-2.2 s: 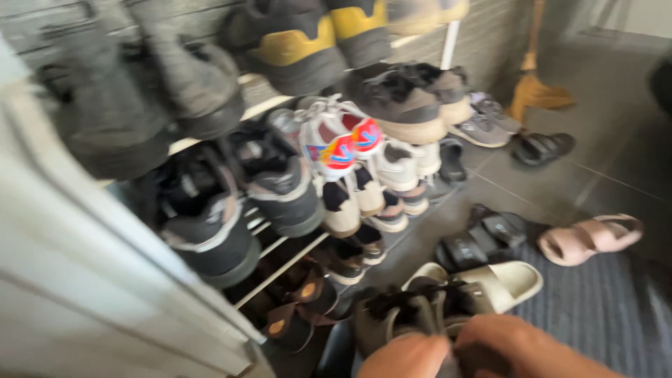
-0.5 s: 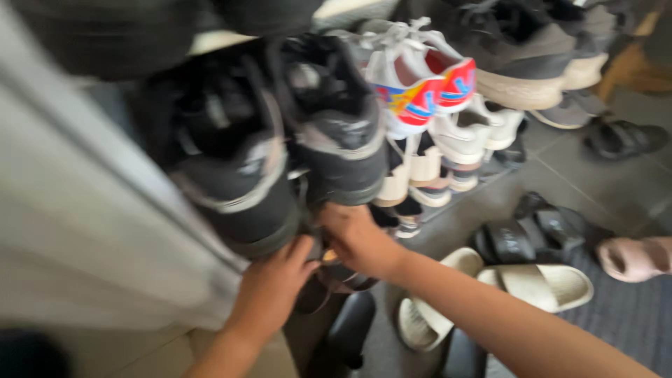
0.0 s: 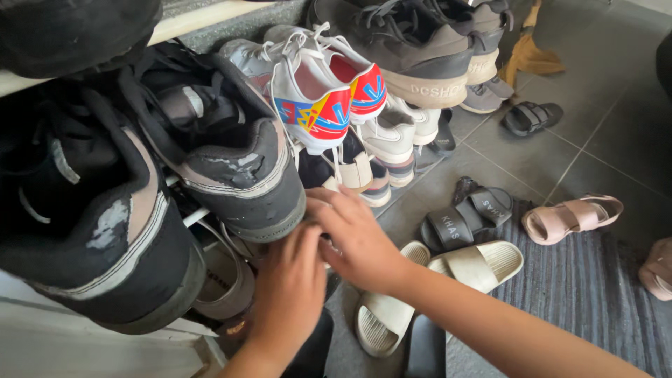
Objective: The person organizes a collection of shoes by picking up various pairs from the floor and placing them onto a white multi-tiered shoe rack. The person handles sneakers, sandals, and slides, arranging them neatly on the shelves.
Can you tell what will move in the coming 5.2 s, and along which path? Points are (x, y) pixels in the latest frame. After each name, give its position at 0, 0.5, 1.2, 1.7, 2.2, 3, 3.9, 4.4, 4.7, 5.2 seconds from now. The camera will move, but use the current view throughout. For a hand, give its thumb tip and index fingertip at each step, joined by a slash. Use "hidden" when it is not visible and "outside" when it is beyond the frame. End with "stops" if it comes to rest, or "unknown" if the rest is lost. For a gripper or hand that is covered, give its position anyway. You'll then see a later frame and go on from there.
gray-brown sneaker: (257, 250) (281, 229) stops
plain black slide: (313, 347) (314, 342) (316, 337) (354, 369) outside (564, 359) outside stops
plain black slide: (426, 349) (426, 349) (426, 349) (438, 369) outside outside outside stops
beige slide: (388, 305) (388, 305) (388, 305) (388, 305) (388, 305) (405, 286) (412, 285) (434, 285) (459, 298) (493, 306)
beige slide: (472, 269) (472, 269) (472, 269) (472, 269) (472, 269) (472, 269) (477, 277) (476, 320) (494, 331) (541, 337)
black KHAS slide: (449, 227) (449, 227) (449, 227) (449, 227) (449, 227) (449, 227) (464, 218) (460, 201) stops
left hand: (320, 255)/(318, 223) (356, 314)/(348, 278) (332, 364)/(326, 349) outside (477, 370)/(462, 363) (432, 320)/(427, 300) (415, 283)/(419, 274) (434, 292)/(444, 288) (476, 305)/(481, 290) (453, 320)/(455, 290)
right hand: (320, 244)/(300, 200) (347, 292)/(326, 251) (366, 319)/(363, 308) outside outside/(478, 377) (585, 369)/(573, 353) (460, 264)/(470, 245) (458, 320)/(440, 286) (469, 320)/(463, 293) (499, 320)/(505, 306)

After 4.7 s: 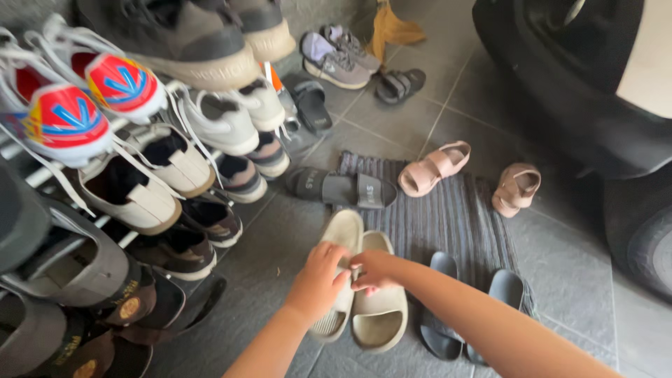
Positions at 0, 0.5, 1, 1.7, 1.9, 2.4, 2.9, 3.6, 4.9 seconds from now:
beige slide: (335, 275) (377, 271) (373, 274) (503, 295) (518, 293) (514, 290) (514, 290) (514, 290) hidden
beige slide: (378, 294) (421, 284) (418, 286) (552, 315) (569, 311) (572, 307) (572, 307) (572, 307) hidden
gray striped mat: (430, 226) (430, 226) (430, 226) (406, 241) (376, 261) (304, 304) stops
pink strappy sandal: (434, 168) (434, 168) (434, 168) (434, 168) (406, 185) (369, 220) (381, 227) (370, 254) (396, 264)
pink strappy sandal: (516, 189) (516, 189) (516, 189) (516, 189) (507, 203) (468, 242) (456, 238) (392, 308) (383, 299)
black KHAS slide: (362, 192) (362, 192) (362, 192) (362, 192) (336, 210) (294, 253) stops
black KHAS slide: (313, 185) (313, 185) (313, 185) (313, 185) (292, 199) (265, 209) (265, 209) (265, 209) hidden
left hand: (345, 277)/(345, 262) (349, 297)/(348, 267) (334, 284)/(344, 265) (323, 284)/(319, 282) (273, 299)/(270, 303) (345, 269)/(337, 263) (383, 237)/(387, 225) (361, 263)/(371, 259) (299, 199)/(298, 192)
right hand: (355, 291)/(351, 268) (385, 282)/(392, 267) (379, 278)/(388, 269) (503, 295)/(510, 283) (521, 288)/(527, 292) (465, 252)/(468, 249) (448, 236)/(456, 231) (430, 335)/(421, 326) (408, 273)/(403, 255)

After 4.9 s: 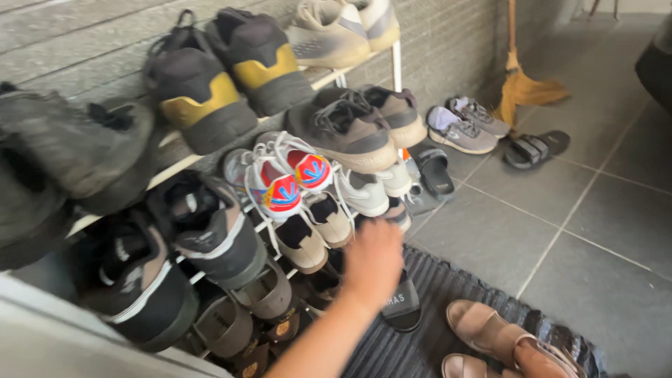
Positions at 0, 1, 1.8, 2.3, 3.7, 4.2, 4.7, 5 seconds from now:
pink strappy sandal: (499, 334) (434, 239) (557, 203) (309, 140) (243, 164) (261, 156) (278, 154) (263, 152)
pink strappy sandal: (478, 369) (427, 305) (533, 278) (313, 221) (255, 180) stops
white soccer shoe with red heel: (268, 181) (266, 172) (355, 281) (318, 310) (291, 278) (301, 280) (301, 276) (293, 279)
white soccer shoe with red heel: (301, 163) (315, 157) (411, 282) (376, 306) (319, 237) (325, 240) (324, 239) (319, 235)
left hand: (394, 248)/(394, 241) (342, 203)/(329, 186) (424, 303)/(421, 289) (383, 329)/(376, 303) (316, 251)/(307, 226) (324, 257)/(318, 238) (324, 253)/(315, 231) (317, 251)/(311, 229)
right hand: (512, 349)/(509, 326) (442, 280)/(446, 265) (542, 243)/(554, 227) (342, 182)/(335, 167) (254, 179)/(241, 150) (286, 190)/(274, 127) (304, 194)/(291, 141) (282, 188)/(288, 156)

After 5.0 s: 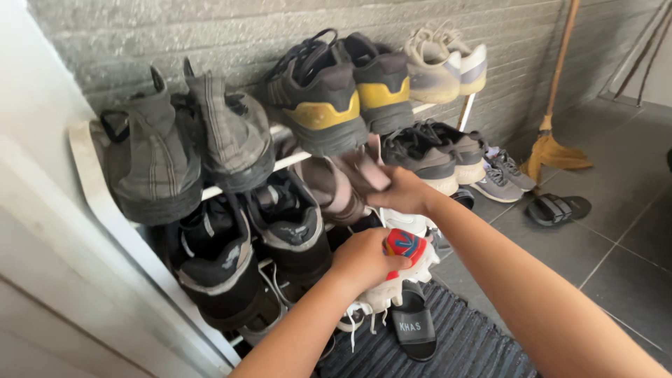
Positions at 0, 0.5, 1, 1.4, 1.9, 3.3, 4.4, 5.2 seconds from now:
pink strappy sandal: (364, 168) (368, 174) (396, 174) stops
white soccer shoe with red heel: (376, 289) (379, 289) (430, 297) (442, 216) (356, 185) (337, 164) (508, 291) (469, 345)
white soccer shoe with red heel: (407, 252) (411, 254) (481, 260) (533, 212) (419, 171) (437, 143) (555, 301) (507, 349)
left hand: (408, 266)/(396, 245) (412, 268)/(400, 248) (486, 284)/(467, 255) (573, 286)/(549, 262) (414, 214)/(398, 214) (388, 175)/(373, 181) (562, 342)/(550, 341) (475, 340)/(472, 335)
right hand: (367, 202)/(369, 174) (370, 217)/(359, 169) (509, 294)/(471, 242) (554, 291)/(563, 225) (425, 215)/(437, 166) (439, 154)/(447, 138) (550, 359)/(570, 320) (478, 348)/(490, 324)

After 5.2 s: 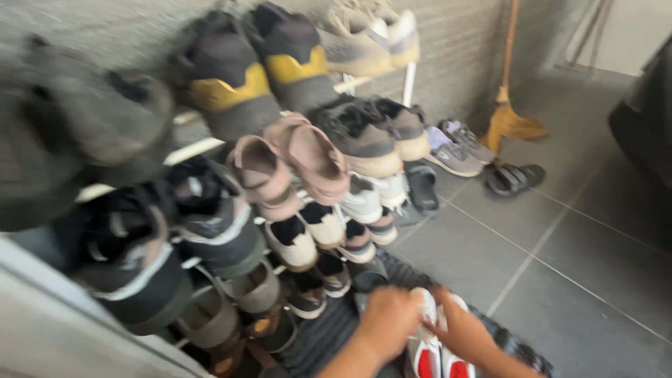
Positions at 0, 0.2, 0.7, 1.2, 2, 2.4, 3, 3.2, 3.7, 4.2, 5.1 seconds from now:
pink strappy sandal: (310, 158) (310, 158) (302, 160) (301, 149) (297, 150) (304, 147) (304, 145) (304, 150) (298, 147) (302, 146) (297, 165)
pink strappy sandal: (262, 176) (262, 176) (253, 175) (259, 179) (244, 171) (247, 168) (261, 167) (256, 168) (244, 169) (244, 172) (256, 185)
left hand: (415, 318)/(412, 313) (335, 222)/(335, 203) (278, 208)/(285, 184) (279, 201)/(273, 195) (273, 223)/(280, 177) (283, 206)/(287, 160) (284, 190)/(283, 161) (285, 183)/(285, 158) (284, 183)/(278, 168) (270, 198)/(273, 173) (298, 208)/(288, 187)
right hand: (424, 324)/(438, 298) (368, 236)/(386, 196) (305, 211)/(315, 154) (310, 190)/(311, 151) (295, 179)/(295, 153) (303, 175)/(302, 158) (305, 181)/(310, 159) (309, 185)/(309, 163) (296, 180)/(310, 157) (298, 168)/(317, 161) (302, 205)/(287, 165)

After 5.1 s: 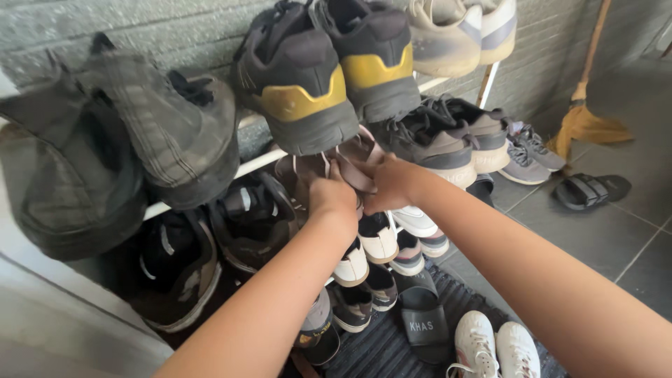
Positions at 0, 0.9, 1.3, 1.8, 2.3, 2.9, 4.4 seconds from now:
pink strappy sandal: (359, 160) (356, 143) stops
pink strappy sandal: (310, 178) (306, 157) stops
white soccer shoe with red heel: (476, 347) (476, 347) (476, 347) (476, 347) (476, 338) (498, 278) (440, 90)
white soccer shoe with red heel: (518, 352) (518, 352) (518, 352) (518, 352) (518, 349) (583, 269) (504, 55)
left hand: (355, 210)/(344, 183) (344, 265)/(338, 212) (456, 209)/(467, 160) (490, 336)/(485, 319) outside/(493, 376) (559, 367)/(555, 324) (475, 114)/(444, 91)
right hand: (361, 207)/(347, 159) (366, 261)/(357, 205) (456, 229)/(459, 178) (520, 345)/(522, 336) outside (601, 361)/(604, 311) (507, 95)/(536, 55)

